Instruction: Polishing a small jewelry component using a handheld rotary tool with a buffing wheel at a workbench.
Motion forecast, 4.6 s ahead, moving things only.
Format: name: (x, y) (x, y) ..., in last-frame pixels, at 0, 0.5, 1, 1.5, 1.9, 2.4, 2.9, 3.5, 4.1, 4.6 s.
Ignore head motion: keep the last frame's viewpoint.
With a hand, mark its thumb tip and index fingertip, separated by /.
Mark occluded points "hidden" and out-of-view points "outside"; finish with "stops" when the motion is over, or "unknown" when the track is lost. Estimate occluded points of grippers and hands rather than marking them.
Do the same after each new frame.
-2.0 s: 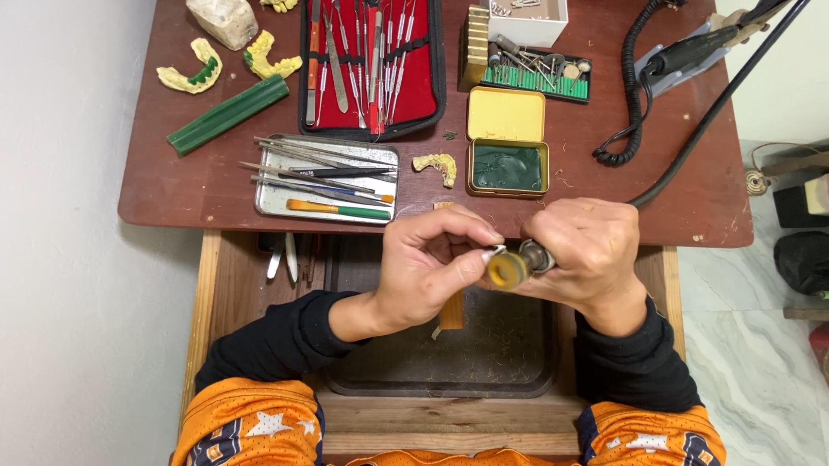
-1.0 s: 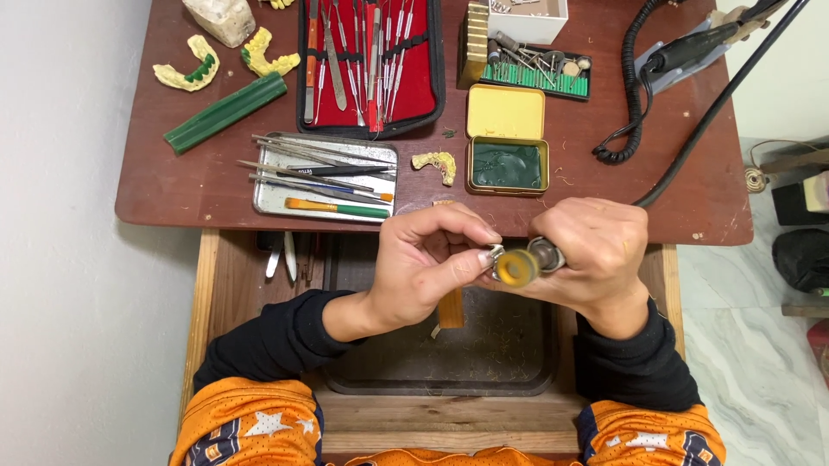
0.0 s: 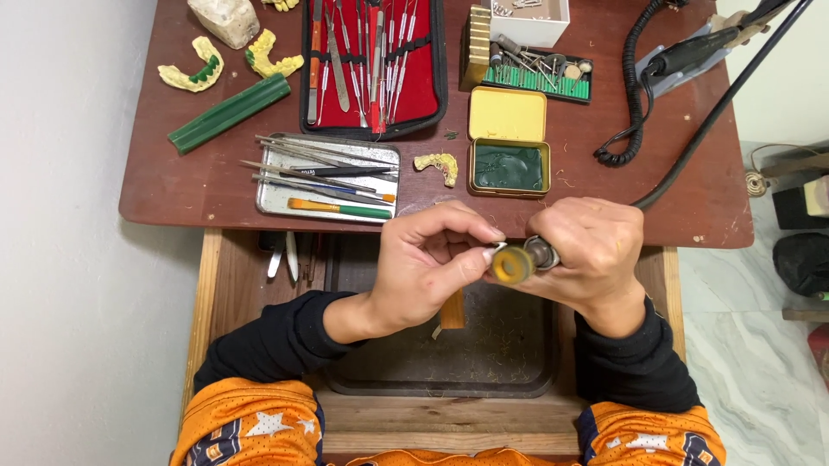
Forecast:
small silver jewelry piece: (496, 250) (498, 252) (497, 254) (502, 257) (498, 270) (501, 260) (497, 262) (499, 256) (493, 256) (495, 264)
left hand: (492, 249)/(493, 234) (489, 251)/(492, 236) (497, 257)/(500, 240) (498, 262)/(504, 243) (493, 266)/(501, 247) (495, 266)/(505, 247) (495, 262)/(502, 242) (496, 261)/(500, 242) (484, 253)/(485, 235) (486, 256)/(487, 241)
right hand: (496, 239)/(537, 247) (496, 239)/(535, 249) (497, 245)/(535, 249) (488, 259)/(538, 251) (491, 254)/(539, 249) (484, 258)/(535, 252) (489, 252)/(537, 250) (486, 256)/(539, 250) (500, 236)/(544, 243) (500, 230)/(539, 241)

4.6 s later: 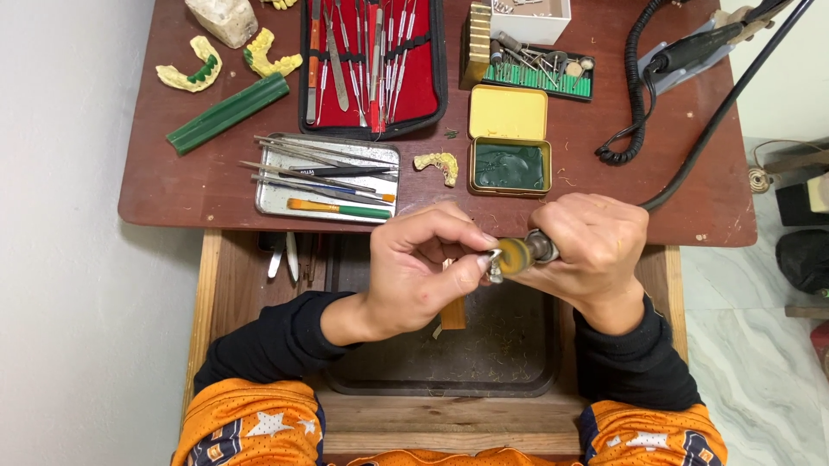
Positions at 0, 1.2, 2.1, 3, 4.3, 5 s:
rotary tool with yellow buffing wheel: (539, 247) (539, 255) (554, 256) (544, 248) (577, 285) (566, 256)
small silver jewelry piece: (495, 265) (497, 254) (496, 259) (497, 271) (507, 250) (500, 252)
left hand: (486, 258)/(487, 243) (495, 257)/(500, 240) (487, 252)/(492, 232) (493, 262)/(494, 239) (495, 251)/(499, 229) (496, 270)/(482, 237)
right hand: (500, 231)/(539, 242) (495, 239)/(539, 247) (497, 240)/(540, 248) (490, 245)/(541, 242) (512, 254)/(523, 234) (489, 272)/(565, 239)

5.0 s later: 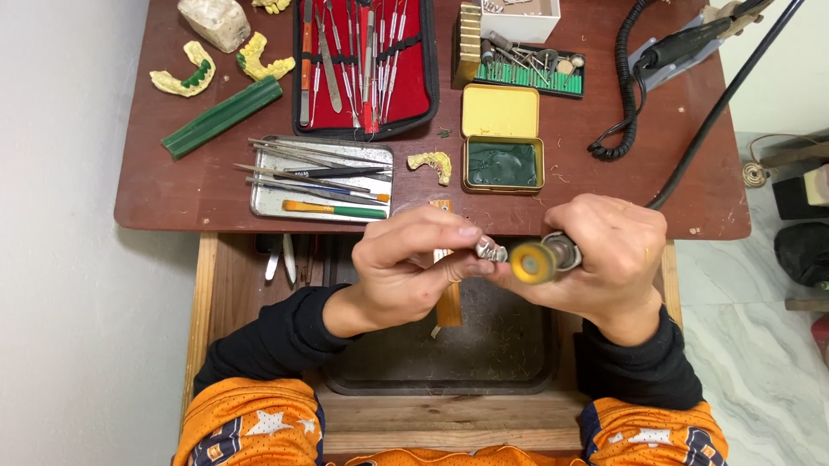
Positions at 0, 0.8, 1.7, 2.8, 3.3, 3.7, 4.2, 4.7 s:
rotary tool with yellow buffing wheel: (557, 252) (566, 236) (548, 253) (549, 258) (535, 257) (535, 259) (536, 260) (543, 258)
small silver jewelry piece: (491, 250) (497, 259) (492, 255) (468, 251) (476, 272) (478, 277) stops
left hand: (488, 267)/(472, 235) (496, 278)/(478, 252) (496, 278)/(479, 245) (469, 262)/(444, 251) (469, 265)/(466, 268) (473, 269)/(470, 278) (477, 268)/(471, 277) (481, 277)/(470, 280)
right hand: (482, 270)/(556, 235) (485, 243)/(565, 226) (498, 228)/(544, 243) (475, 299)/(536, 219) (467, 292)/(545, 253) (475, 296)/(551, 257) stops

